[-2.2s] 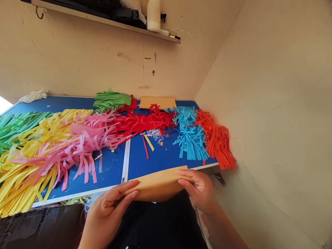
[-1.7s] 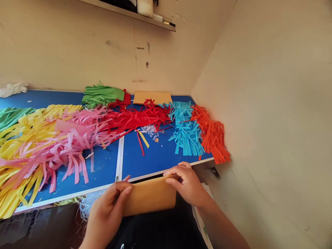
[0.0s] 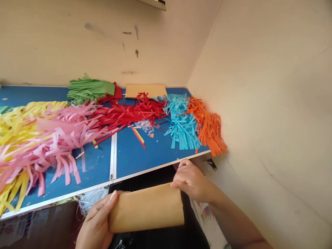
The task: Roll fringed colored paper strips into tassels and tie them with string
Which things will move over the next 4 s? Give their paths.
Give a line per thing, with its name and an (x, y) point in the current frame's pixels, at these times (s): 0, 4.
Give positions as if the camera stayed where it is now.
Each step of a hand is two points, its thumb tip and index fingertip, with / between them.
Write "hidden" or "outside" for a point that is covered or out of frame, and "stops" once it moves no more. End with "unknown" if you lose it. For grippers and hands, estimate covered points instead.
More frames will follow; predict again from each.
folded tan paper sheet: (147, 209) (138, 97)
left hand: (120, 192)/(125, 193) (50, 228)/(57, 229)
right hand: (171, 183)/(181, 189) (179, 151)/(180, 149)

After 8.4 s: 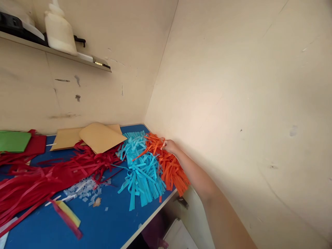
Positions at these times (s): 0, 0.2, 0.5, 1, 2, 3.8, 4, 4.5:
orange fringed paper strip: (158, 145) (158, 145) (158, 144) (164, 139) (160, 133) outside outside outside
right hand: (160, 148)/(161, 146) (162, 145)/(163, 145) (164, 142)/(165, 141) (169, 129)/(168, 129) (157, 159)/(162, 151) outside outside outside

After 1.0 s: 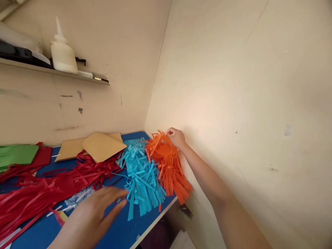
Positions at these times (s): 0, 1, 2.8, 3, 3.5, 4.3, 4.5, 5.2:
orange fringed paper strip: (162, 145) (157, 139) outside outside outside outside outside outside
left hand: (131, 189)/(133, 184) (148, 121)/(149, 122) outside outside outside unknown
right hand: (167, 135)/(166, 135) (156, 165)/(162, 157) outside outside outside outside outside outside

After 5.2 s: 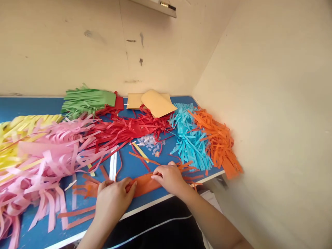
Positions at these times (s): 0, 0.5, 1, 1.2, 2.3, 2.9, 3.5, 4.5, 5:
orange fringed paper strip: (144, 184) (145, 183) (145, 182) (146, 183) (144, 178) (144, 180) (144, 191) (144, 188) (142, 188)
left hand: (134, 179)/(129, 187) (134, 180)/(128, 188) (134, 190)/(140, 191) (137, 198)/(141, 189) (135, 180)/(130, 188) (127, 186)/(132, 185) (130, 204)/(137, 202) (134, 198)/(140, 193) (128, 198)/(133, 194)
right hand: (152, 176)/(154, 176) (152, 173)/(156, 174) (157, 177)/(151, 175) (161, 190)/(152, 182) (155, 170)/(160, 173) (157, 175)/(159, 174) (158, 187)/(161, 188) (154, 182)/(155, 186) (149, 183)/(151, 185)

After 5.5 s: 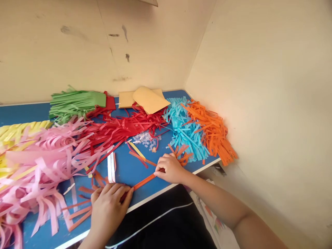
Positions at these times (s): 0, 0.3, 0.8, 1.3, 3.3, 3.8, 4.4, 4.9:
orange fringed paper strip: (144, 182) (144, 182) (143, 180) (146, 182) (153, 240) (156, 240) (158, 241) (150, 224)
left hand: (132, 187)/(129, 191) (130, 188)/(136, 184) (139, 184)/(142, 182) (127, 194)/(133, 192) unknown
right hand: (154, 173)/(159, 174) (154, 171)/(155, 172) (144, 179)/(147, 177) (159, 174)/(162, 174) (143, 231)/(148, 218) (192, 171)/(189, 168) (183, 203)/(180, 197) (160, 185)/(158, 181)

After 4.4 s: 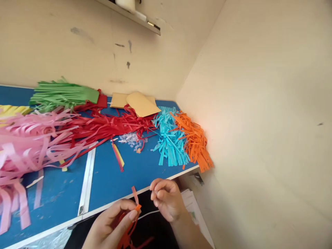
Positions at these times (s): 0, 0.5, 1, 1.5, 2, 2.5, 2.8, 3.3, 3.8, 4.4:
orange fringed paper strip: (129, 232) (124, 216) (132, 190) (134, 189) (135, 189) (135, 189) (134, 186) (127, 204) (122, 221) (134, 216)
left hand: (137, 209)/(137, 214) (130, 184)/(131, 186) (135, 161)/(134, 162) (139, 160)/(137, 162) (136, 159)/(134, 161) (134, 158)/(130, 160) (133, 159)/(131, 161) (134, 184)/(137, 183) (136, 200)/(135, 193) (139, 201)/(142, 200)
right hand: (158, 194)/(156, 191) (139, 180)/(138, 178) (140, 160)/(134, 158) (141, 158)/(139, 158) (144, 157)/(139, 157) (142, 156)/(138, 155) (143, 155)/(140, 153) (140, 177)/(140, 177) (135, 197)/(137, 193) (147, 193)/(144, 197)

